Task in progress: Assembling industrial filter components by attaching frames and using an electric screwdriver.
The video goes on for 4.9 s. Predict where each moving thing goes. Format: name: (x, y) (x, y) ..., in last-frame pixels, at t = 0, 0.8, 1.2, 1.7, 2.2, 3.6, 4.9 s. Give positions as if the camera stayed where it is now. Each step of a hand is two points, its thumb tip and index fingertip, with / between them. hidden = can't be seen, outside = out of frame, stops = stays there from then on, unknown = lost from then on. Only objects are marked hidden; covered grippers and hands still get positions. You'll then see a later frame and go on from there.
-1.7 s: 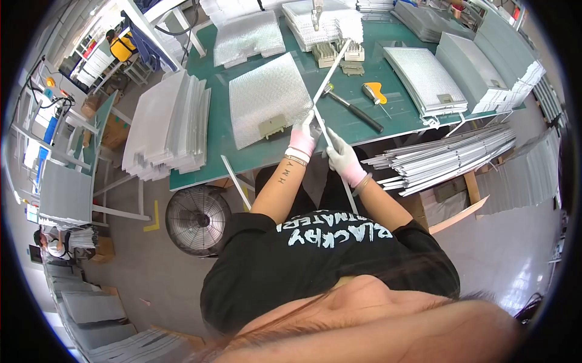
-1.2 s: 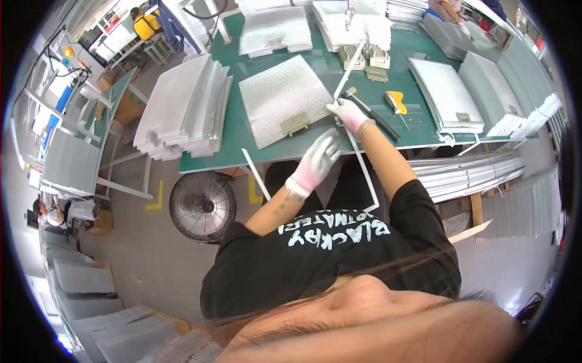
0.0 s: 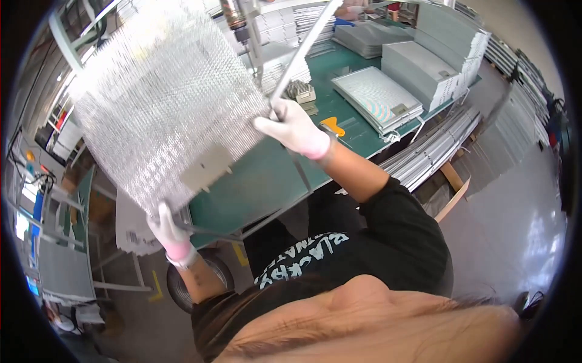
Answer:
aluminum filter frame strip: (300, 172) (258, 192) (250, 194) (252, 192) (252, 194) (240, 187) (259, 191)
layered mesh filter panel with latch: (168, 109) (211, 98) (207, 113) (223, 130) (237, 160) (227, 158) (237, 159)
left hand: (170, 209)/(162, 198) (202, 178)/(195, 172) (176, 169)/(171, 159) (201, 190)/(194, 180) (206, 195)/(199, 180) (175, 177)/(171, 176) (245, 208)/(216, 208)
right hand: (258, 125)/(268, 126) (278, 135)/(274, 124) (272, 112)/(268, 104) (281, 132)/(278, 124) (282, 136)/(277, 126) (253, 134)/(278, 84) (270, 98)/(271, 96)

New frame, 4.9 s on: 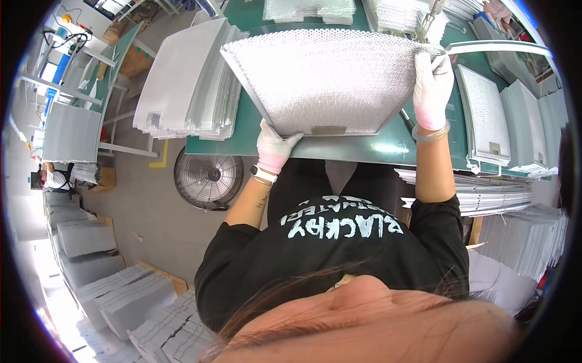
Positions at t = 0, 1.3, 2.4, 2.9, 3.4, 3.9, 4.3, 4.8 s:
aluminum filter frame strip: (332, 135) (340, 146) (324, 150) (331, 149) (342, 125) (317, 111) (318, 108) (318, 104)
layered mesh filter panel with latch: (326, 83) (336, 106) (325, 97) (324, 99) (357, 115) (326, 77) (325, 77) (326, 70)
black-handled hammer: (406, 119) (406, 119) (406, 119) (406, 119) (415, 123) (499, 130) (448, 125) (427, 130)
orange electric screwdriver with screw feeder: (435, 11) (435, 11) (435, 11) (435, 11) (435, 11) (435, 11) (435, 11) outside
left hand: (300, 134)/(267, 118) (267, 88)/(267, 76) (249, 60)/(234, 44) (246, 70)/(230, 55) (417, 102)/(430, 89) (424, 100)/(409, 86) (423, 101)/(409, 94) (426, 94)/(412, 92)
right hand: (416, 50)/(417, 48) (403, 79)/(373, 51) (374, 63)/(330, 42) (404, 74)/(391, 50) (415, 137)/(420, 121) (491, 164)/(509, 133) (447, 154)/(448, 123) unknown

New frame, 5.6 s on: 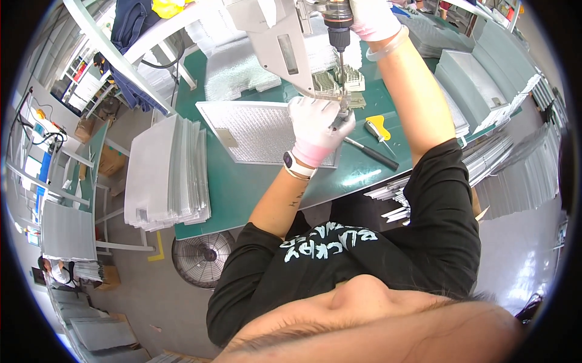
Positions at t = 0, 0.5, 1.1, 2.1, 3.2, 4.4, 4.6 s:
aluminum filter frame strip: (264, 164) (265, 161) (268, 150) (340, 182) (361, 210) (380, 217) (413, 109)
layered mesh filter panel with latch: (264, 132) (261, 140) (257, 131) (336, 214) (353, 225) (366, 162) (426, 91)
orange electric screwdriver with screw feeder: (335, 14) (316, 33) (325, 45) (323, 79) (330, 138) outside outside
left hand: (347, 115)/(339, 115) (348, 117)/(341, 112) (344, 123)/(339, 117) (314, 196)/(306, 193) (333, 215)/(331, 200) (333, 182)/(332, 163) (277, 180)/(260, 159)
right hand: outside (308, 13)/(289, 9) (311, 21)/(283, 15) (315, 45)/(287, 11) (325, 159)/(285, 121) (419, 176)/(427, 145) (449, 135)/(460, 129)

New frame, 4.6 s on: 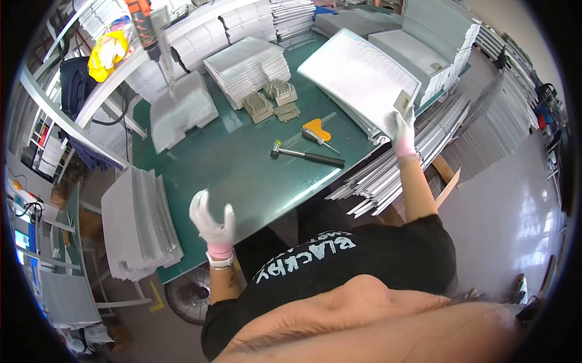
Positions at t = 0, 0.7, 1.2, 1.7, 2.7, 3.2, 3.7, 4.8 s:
layered mesh filter panel with latch: (359, 80) (363, 93) stops
notched metal mesh sheet: (122, 222) (118, 224) (100, 187) (227, 201) (223, 190) (226, 189) (224, 186) (233, 193)
notched metal mesh sheet: (182, 104) (182, 104) (182, 104) (182, 104) (182, 104) (171, 111) (176, 104) (161, 100)
left hand: (225, 209)/(204, 194) (137, 253)/(122, 256) (130, 275)/(108, 260) (267, 237)/(251, 228) (237, 210)/(216, 198) (236, 210)/(215, 199) (235, 210)/(214, 199) (244, 219)/(223, 200)
right hand: (392, 115)/(403, 105) (376, 124)/(389, 115) (337, 163)/(340, 148) (273, 213)/(265, 203) (200, 110)/(205, 101) (189, 99)/(186, 86) (188, 95)/(182, 89) (186, 100)/(178, 86)

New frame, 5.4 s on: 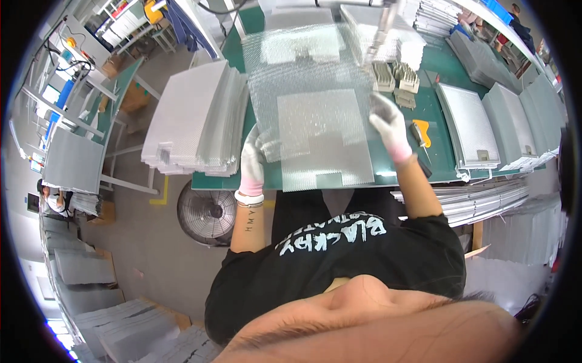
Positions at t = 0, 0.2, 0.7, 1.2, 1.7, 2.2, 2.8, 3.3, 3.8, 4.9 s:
notched metal mesh sheet: (307, 91) (321, 122) (324, 138) (323, 138) (329, 134) (329, 134) (329, 134) hidden hidden hidden
notched metal mesh sheet: (380, 25) (380, 25) (380, 25) (380, 25) (380, 25) (384, 22) (353, 46) (329, 117) (325, 130) (330, 149)
left hand: (260, 138)/(262, 125) (297, 159)/(272, 138) (298, 165)/(277, 144) (297, 167)/(277, 146) (301, 162)/(292, 139) (301, 163)/(292, 140) (319, 147)/(308, 121) (299, 151)/(278, 128) (306, 162)/(286, 138) (317, 227)/(321, 220)
right hand: (370, 115)/(372, 94) (365, 157)/(370, 134) (361, 165)/(367, 146) (360, 166)/(365, 145) (372, 46)/(385, 44) (379, 21)/(394, 19) (376, 122)/(406, 91) (371, 152)/(384, 119) (361, 156)/(370, 132) (413, 101)/(420, 89)

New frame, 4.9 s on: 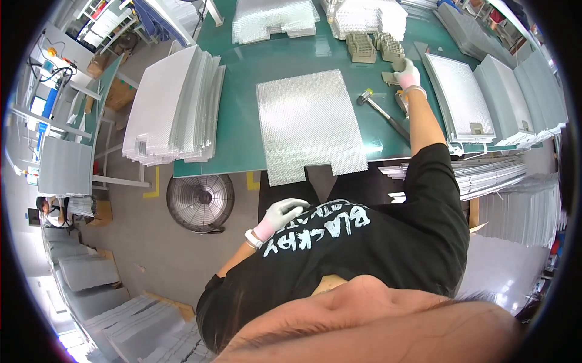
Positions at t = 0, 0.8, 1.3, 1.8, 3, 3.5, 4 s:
notched metal mesh sheet: (309, 125) (311, 125) (312, 128) (310, 128) (313, 121) (320, 138) (321, 137)
gray plastic latch: (399, 64) (324, 183) (321, 183) (318, 185) (322, 179) (351, 189) (354, 187)
left hand: (301, 208)/(305, 200) (299, 180)/(307, 181) (300, 182)/(310, 183) (313, 183)/(318, 185) (326, 168)/(330, 150) (345, 177)/(351, 154) (343, 178)/(350, 156)
right hand: (398, 72)/(405, 59) (328, 184)/(319, 178) (325, 182)/(319, 177) (341, 170)/(336, 173) (328, 178)/(319, 181) (357, 174)/(352, 175) (350, 176)/(347, 177)

